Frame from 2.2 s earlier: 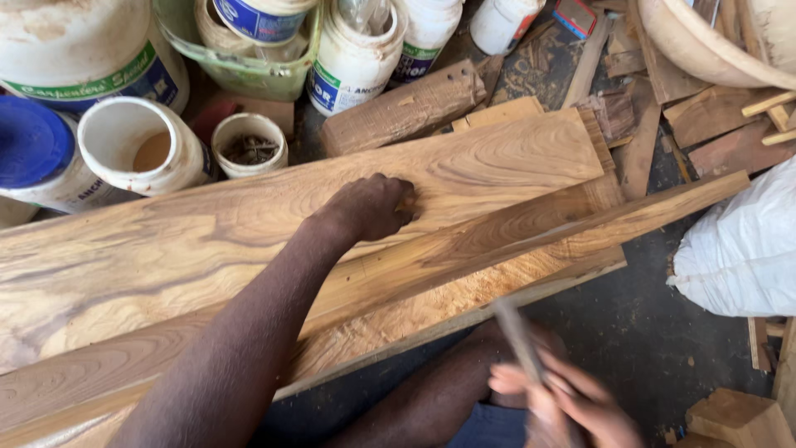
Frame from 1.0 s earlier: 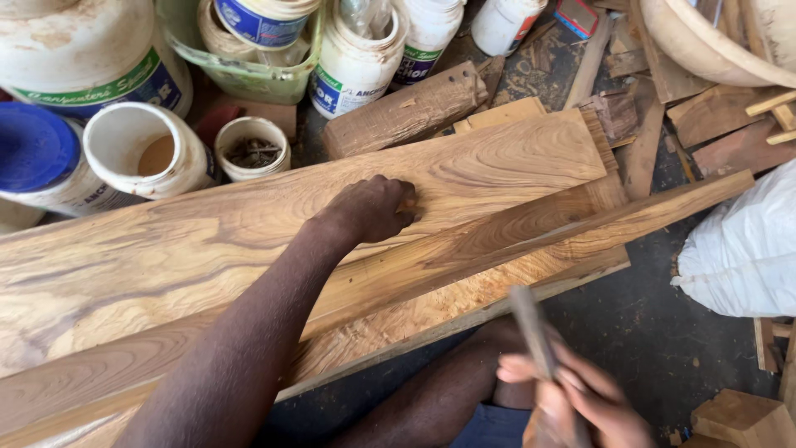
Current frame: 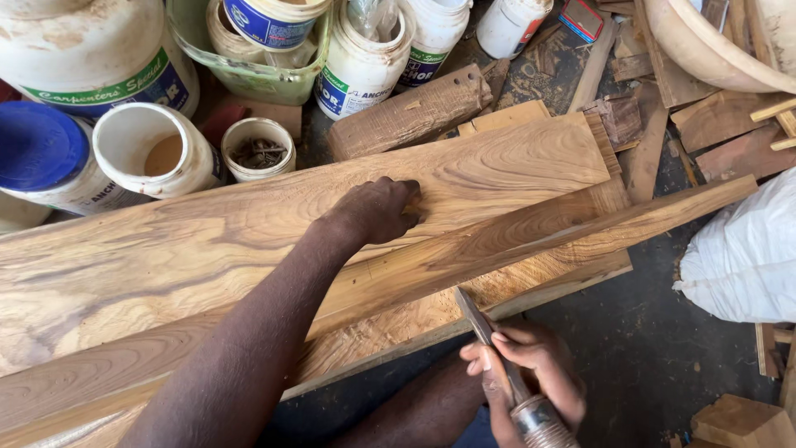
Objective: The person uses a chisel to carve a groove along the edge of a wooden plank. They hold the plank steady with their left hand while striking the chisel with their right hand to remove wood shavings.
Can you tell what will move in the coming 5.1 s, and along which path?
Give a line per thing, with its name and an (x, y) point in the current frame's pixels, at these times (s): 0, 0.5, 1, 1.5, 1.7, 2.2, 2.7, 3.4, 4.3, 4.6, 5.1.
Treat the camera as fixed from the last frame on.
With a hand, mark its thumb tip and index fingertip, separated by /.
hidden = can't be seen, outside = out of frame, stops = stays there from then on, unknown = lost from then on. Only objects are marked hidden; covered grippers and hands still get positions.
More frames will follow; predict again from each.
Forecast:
steel chisel with wooden handle: (507, 371) (518, 359) (565, 375) (518, 373) (535, 366) (578, 383) (526, 377) (582, 367) (526, 353) (560, 362) (528, 364)
right hand: (496, 366)/(502, 336) (508, 353)/(499, 329) (552, 361)/(525, 335) (540, 368)/(516, 346) (541, 374)/(526, 343) (575, 372)/(529, 344) (526, 353)/(500, 333) (559, 351)/(523, 332) (511, 346)/(515, 327) (558, 364)/(567, 345) (516, 359)/(517, 340)

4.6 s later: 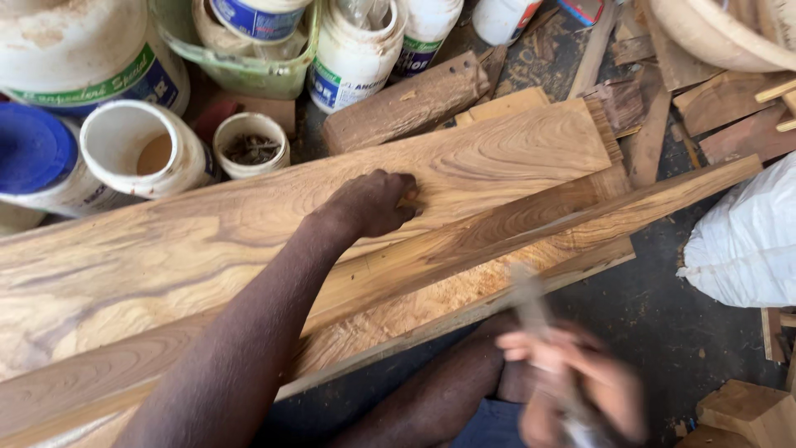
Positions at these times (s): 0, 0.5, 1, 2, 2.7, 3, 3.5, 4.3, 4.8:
steel chisel with wooden handle: (549, 355) (519, 358) (536, 356) (512, 396) (511, 389) (535, 366) (577, 347) (554, 338) (633, 364)
left hand: (415, 215)/(409, 196) (420, 214)/(413, 197) (417, 207)/(410, 191) (382, 400)/(419, 275) (476, 300)/(466, 211) (411, 187)/(430, 140) (409, 203)/(412, 163) (410, 206)/(409, 174) (419, 195)/(429, 148)
right hand: (546, 357)/(555, 338) (507, 353)/(509, 334) (522, 369)/(514, 342) (512, 385)/(503, 365) (509, 377)/(505, 367) (545, 363)/(520, 358) (560, 338)/(532, 331) (577, 329)/(534, 320) (549, 323)/(516, 326)

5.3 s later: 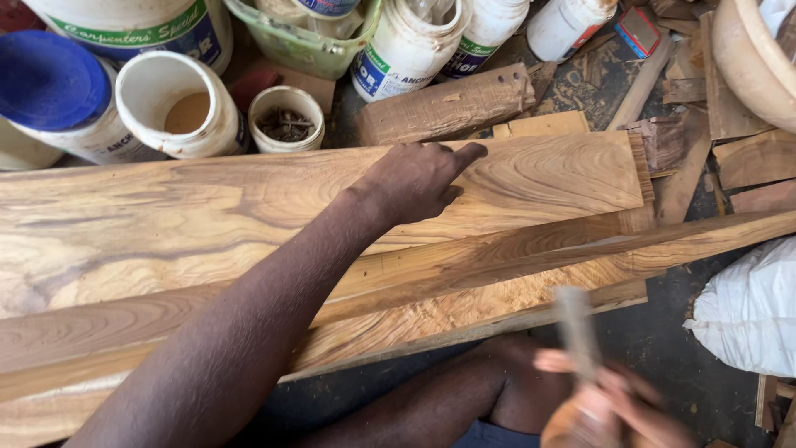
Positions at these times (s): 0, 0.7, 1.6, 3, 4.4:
steel chisel with wooden handle: (587, 380) (571, 370) (621, 416) (530, 381) (582, 369)
right hand: (579, 367)/(540, 353) (598, 365)/(551, 348) (540, 362)/(506, 364) (532, 347)/(500, 353) (596, 354)/(561, 326)

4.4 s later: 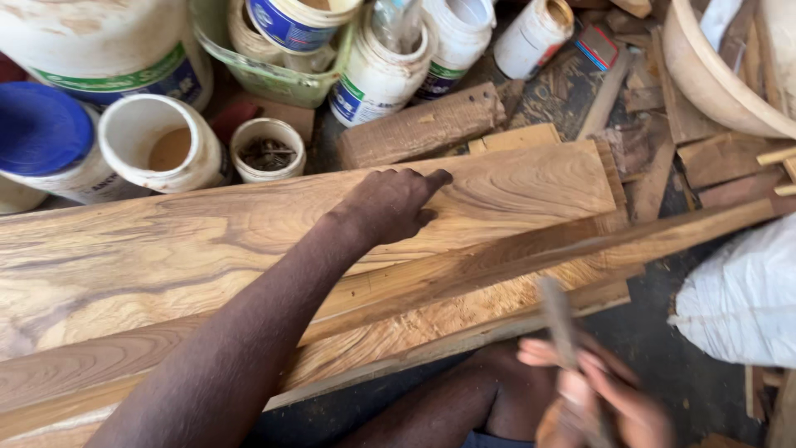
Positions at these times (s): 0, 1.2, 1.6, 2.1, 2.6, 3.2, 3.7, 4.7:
steel chisel with wooden handle: (571, 367) (554, 387) (588, 387) (591, 381) (533, 375) (559, 372) (593, 383) (541, 366)
left hand: (434, 215)/(448, 172) (472, 294)/(454, 289) (450, 219)/(436, 215) (439, 226)/(435, 205) (440, 228)/(437, 206) (436, 235)/(431, 212) stops
right hand: (583, 351)/(549, 327) (543, 368)/(527, 347) (607, 372)/(567, 360) (586, 365)/(544, 363) (528, 371)/(506, 344) (584, 355)/(542, 344) (584, 357)/(543, 349) (528, 364)/(530, 344)

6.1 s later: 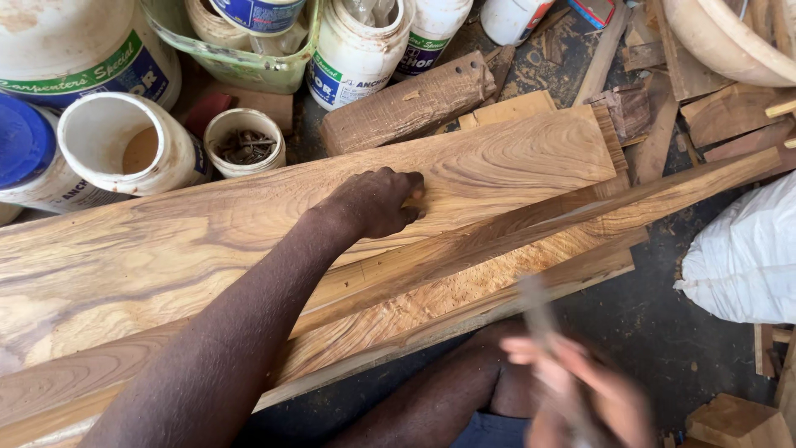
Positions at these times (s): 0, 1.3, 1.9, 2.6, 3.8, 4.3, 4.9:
steel chisel with wooden handle: (557, 367) (514, 367) (576, 394) (523, 363) (523, 360) (555, 368) (499, 357)
left hand: (421, 218)/(416, 199) (418, 214)/(413, 192) (416, 213)/(412, 191) (418, 216)/(413, 194) (417, 213)/(411, 189) (454, 248)/(442, 253) (426, 235)/(414, 216)
right hand: (541, 323)/(505, 338) (502, 345)/(490, 337) (542, 360)/(512, 353) (533, 350)/(502, 335) (524, 327)/(489, 328) (560, 371)/(536, 356) (489, 337)/(467, 322)

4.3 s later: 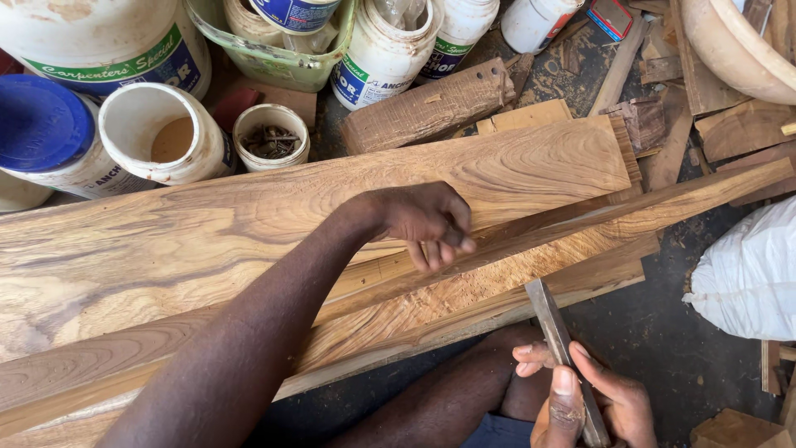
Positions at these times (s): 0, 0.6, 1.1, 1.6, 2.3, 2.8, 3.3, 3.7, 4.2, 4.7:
steel chisel with wooden handle: (568, 368) (511, 357) (530, 361) (582, 390) (523, 375) (562, 377) (505, 365) (510, 362) (510, 356) (528, 360)
left hand: (472, 247)/(459, 252) (442, 234)/(431, 215) (438, 232)/(427, 212) (439, 224)/(423, 209) (437, 225)/(424, 205) (437, 221)/(424, 201) (440, 220)/(425, 203) (438, 220)/(426, 200) stops
right hand: (574, 371)/(549, 356) (502, 336)/(479, 321) (545, 339)/(524, 315) (546, 357)/(510, 343) (532, 373)/(503, 358) (561, 366)/(511, 345) (500, 354)/(473, 337) (514, 340)/(486, 320) (504, 324)/(482, 320) (520, 336)/(515, 310)

